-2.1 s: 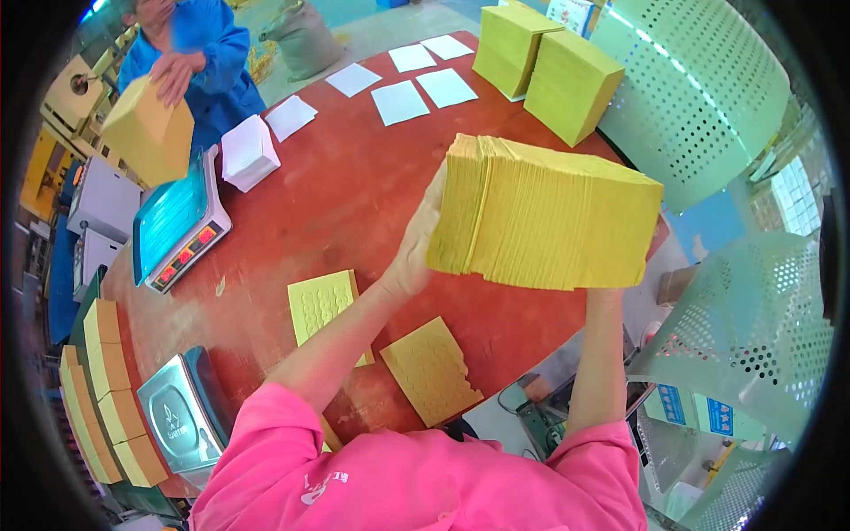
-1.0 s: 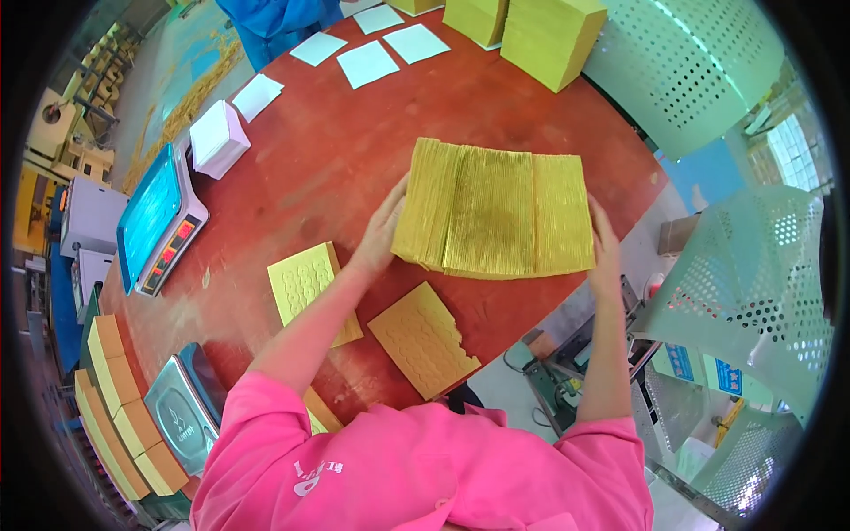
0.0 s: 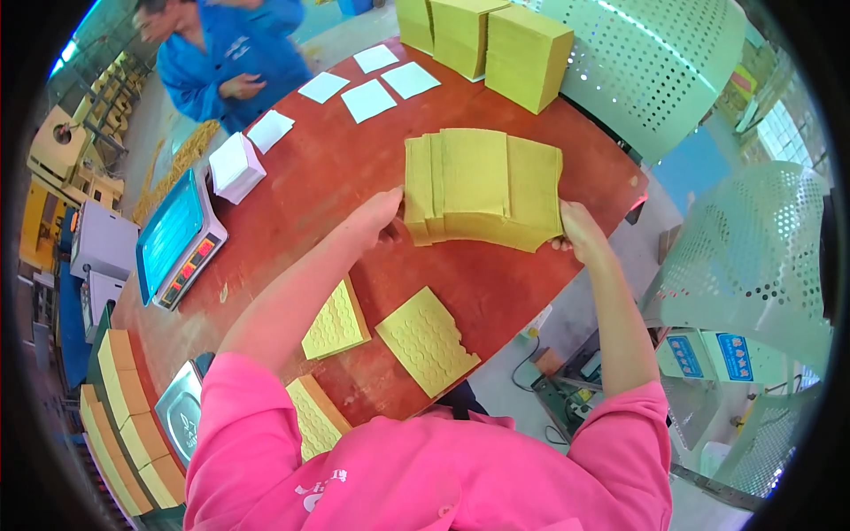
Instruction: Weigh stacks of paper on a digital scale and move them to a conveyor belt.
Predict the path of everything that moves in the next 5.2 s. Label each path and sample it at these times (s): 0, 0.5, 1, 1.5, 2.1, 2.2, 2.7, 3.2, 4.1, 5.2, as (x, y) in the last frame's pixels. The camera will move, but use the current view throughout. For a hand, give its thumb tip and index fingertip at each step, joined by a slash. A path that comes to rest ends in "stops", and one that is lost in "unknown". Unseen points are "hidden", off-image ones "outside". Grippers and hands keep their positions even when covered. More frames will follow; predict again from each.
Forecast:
thick stack of yellow paper: (481, 189) (481, 188) (479, 187) (481, 188) (481, 189) (484, 190) (471, 188) (469, 188) (469, 189) (510, 185)
medium block of yellow paper: hidden hidden hidden hidden hidden hidden hidden hidden (467, 185) (515, 187)
left hand: (407, 192)/(418, 212) (386, 166)/(406, 187) (408, 166)/(418, 176) (438, 178)/(442, 172) (435, 177)/(406, 141) (435, 178)/(410, 141) (427, 179)/(421, 143) (416, 177)/(426, 151) (416, 177)/(426, 161) (477, 174)/(478, 161)
right hand: (550, 195)/(544, 224) (572, 193)/(564, 197) (565, 191)/(554, 194) (541, 194)/(542, 184) (535, 198)/(542, 183) (535, 197)/(545, 180) (517, 187)/(543, 151) (502, 189)/(523, 150) (518, 193)/(509, 161) (555, 190)/(545, 175)

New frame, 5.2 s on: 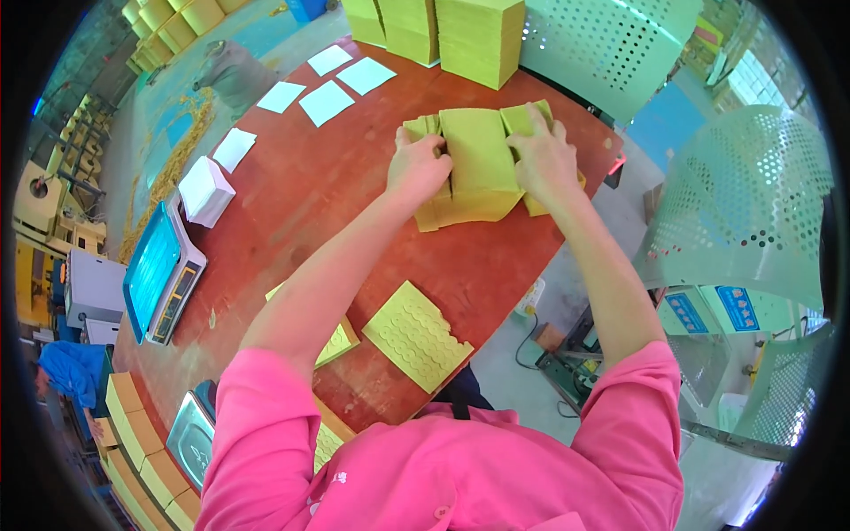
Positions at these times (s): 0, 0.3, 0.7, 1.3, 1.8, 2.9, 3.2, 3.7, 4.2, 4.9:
thick stack of yellow paper: (478, 165) (509, 160) (553, 153) (582, 143) (486, 129) (410, 167) (414, 168) (411, 172) (410, 173) (452, 203)
medium block of yellow paper: (481, 165) (512, 161) (502, 161) (536, 164) stops
left hand: (442, 159)/(442, 145) (469, 152)/(468, 138) (451, 157)/(458, 141) (467, 164)/(484, 144) (383, 170)/(389, 139) (374, 180)/(373, 167) (390, 229)/(362, 179) (392, 222)/(361, 173) (391, 219)/(362, 171) (395, 204)/(396, 218)
right hand: (525, 163)/(513, 149) (556, 163)/(542, 150) (552, 159)/(537, 137) (601, 147)/(583, 110) (516, 125)/(488, 76) (436, 169)/(441, 140) (451, 225)/(460, 169) (452, 211)/(465, 156) (447, 209)/(469, 153) (475, 183)/(482, 186)

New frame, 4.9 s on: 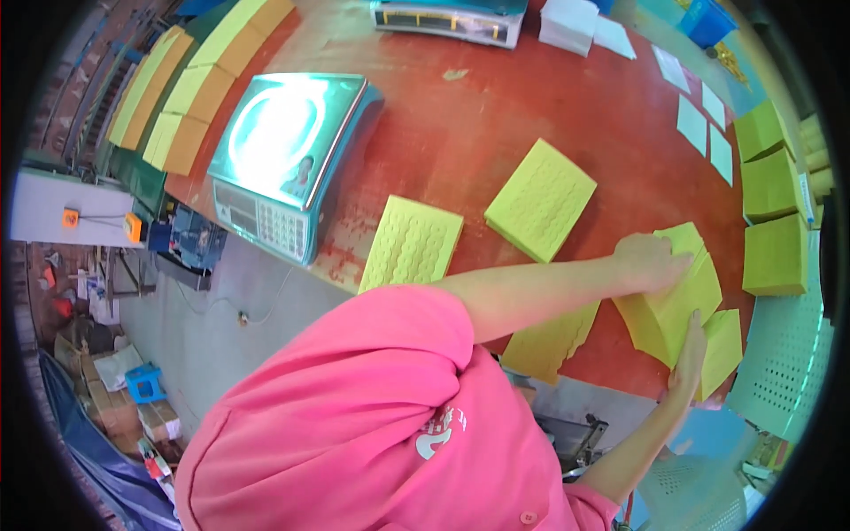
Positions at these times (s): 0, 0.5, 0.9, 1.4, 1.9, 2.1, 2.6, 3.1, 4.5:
thick stack of yellow paper: (671, 295) (686, 281) (639, 175) (255, 82) (257, 80) (260, 93) stops
short stack of embossed yellow paper: (412, 246) (412, 246) (412, 246) (412, 246) (412, 246) (412, 246) (412, 246) (413, 260) (184, 54)
left hand: (682, 260)/(657, 254) (676, 259)/(695, 251) (569, 107)/(552, 99) (217, 76)/(258, 71) (241, 59)/(268, 60) (251, 24)/(260, 6) (281, 34)/(292, 4) (408, 256)/(414, 210) (164, 54)/(204, 38)
right hand: (696, 315)/(686, 315) (710, 323)/(701, 298) (667, 245)/(653, 195) (340, 80)/(323, 78) (337, 86)/(355, 68) (371, 145)/(384, 121) (477, 340)/(478, 323) (411, 313)/(444, 297) (205, 17)/(239, 11)

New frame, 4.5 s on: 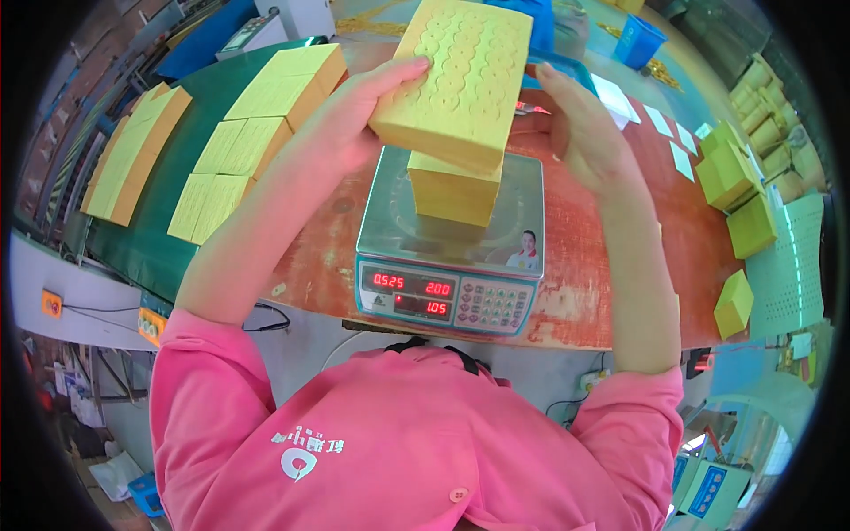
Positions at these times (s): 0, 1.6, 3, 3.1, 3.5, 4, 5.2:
thick stack of yellow paper: (454, 189) (450, 157) (465, 154) stops
short stack of embossed yellow paper: (454, 82) (430, 107) (455, 111) (455, 111) (455, 111) (455, 111) hidden
left hand: (431, 66)/(441, 73) (388, 104)/(411, 103) (361, 328)/(371, 321) (361, 323)/(372, 316) (338, 230)/(352, 221) (318, 203)/(333, 201) (234, 251)/(228, 235)
right hand: (544, 68)/(515, 69) (500, 91)/(490, 85) (646, 353)/(632, 352) (654, 345)/(640, 347) (662, 341)/(657, 344) (621, 343)/(616, 356) (301, 336)/(299, 333)

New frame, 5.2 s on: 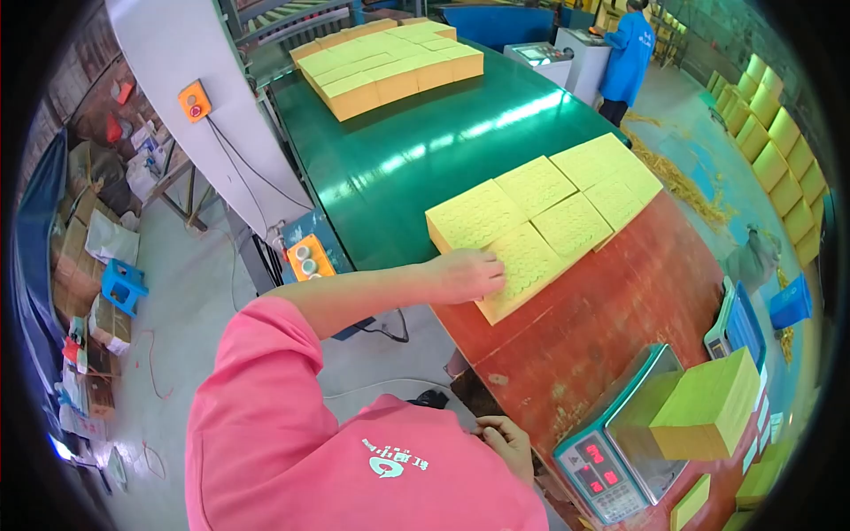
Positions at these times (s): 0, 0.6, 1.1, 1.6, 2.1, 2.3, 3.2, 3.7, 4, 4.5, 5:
thin bunch of embossed yellow sheets: (518, 269) (519, 263) (524, 254) (527, 266) (666, 363) (762, 376) (745, 391) (764, 394) (663, 293) (507, 260) (656, 389)
left hand: (479, 298)/(491, 282) (483, 298)/(493, 284) (480, 279)/(492, 270) (483, 284)/(501, 263) (621, 305)/(619, 312) (743, 335)/(736, 340) (733, 358)/(723, 364) (755, 348)/(748, 351) (649, 245)/(629, 249) (489, 233)/(487, 224) (705, 328)/(680, 326)
right hand: (486, 432)/(481, 423) (476, 409)/(471, 400) (472, 404)/(464, 397) (529, 284)/(524, 282) (668, 401)/(665, 384) (760, 405)/(759, 391) (747, 409)/(747, 401) (767, 409)/(772, 391) (670, 330)/(671, 313) (517, 289)/(531, 281) (676, 475)/(675, 467)

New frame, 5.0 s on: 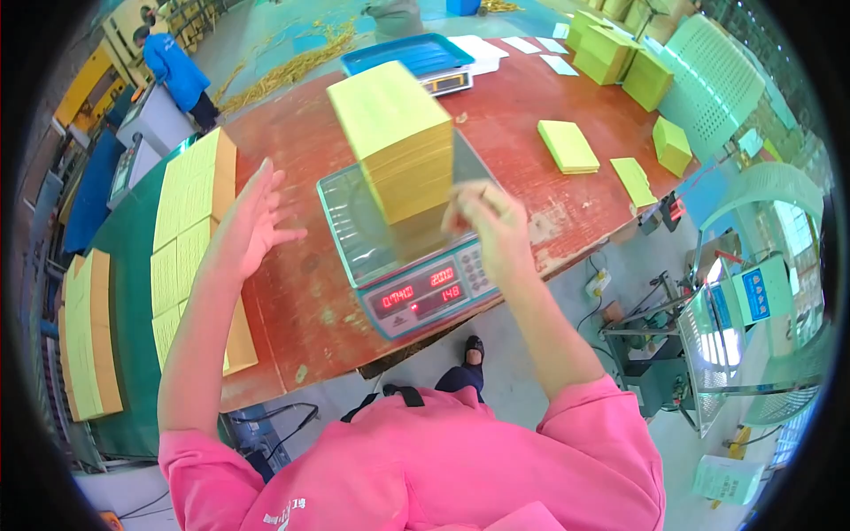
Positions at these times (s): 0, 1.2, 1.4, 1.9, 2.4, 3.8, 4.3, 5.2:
thick stack of yellow paper: (396, 143) (513, 134) (507, 138) stops
torn yellow paper sheet: (634, 182) (634, 182) (634, 182) (624, 185) (630, 204) (610, 235) hidden hidden
left hand: (264, 166)/(287, 178) (500, 91)/(497, 108) (496, 107)/(489, 119) (567, 134)/(562, 110) (571, 159)/(564, 133) (581, 260)/(578, 231) (561, 275)/(559, 242) (563, 161)/(545, 139)
right hand: (455, 201)/(443, 202) (542, 150)/(517, 152) (523, 150)/(514, 155) (633, 202)/(639, 185) (644, 219)/(645, 217) (627, 220)/(621, 214) outside (619, 231)/(610, 229)

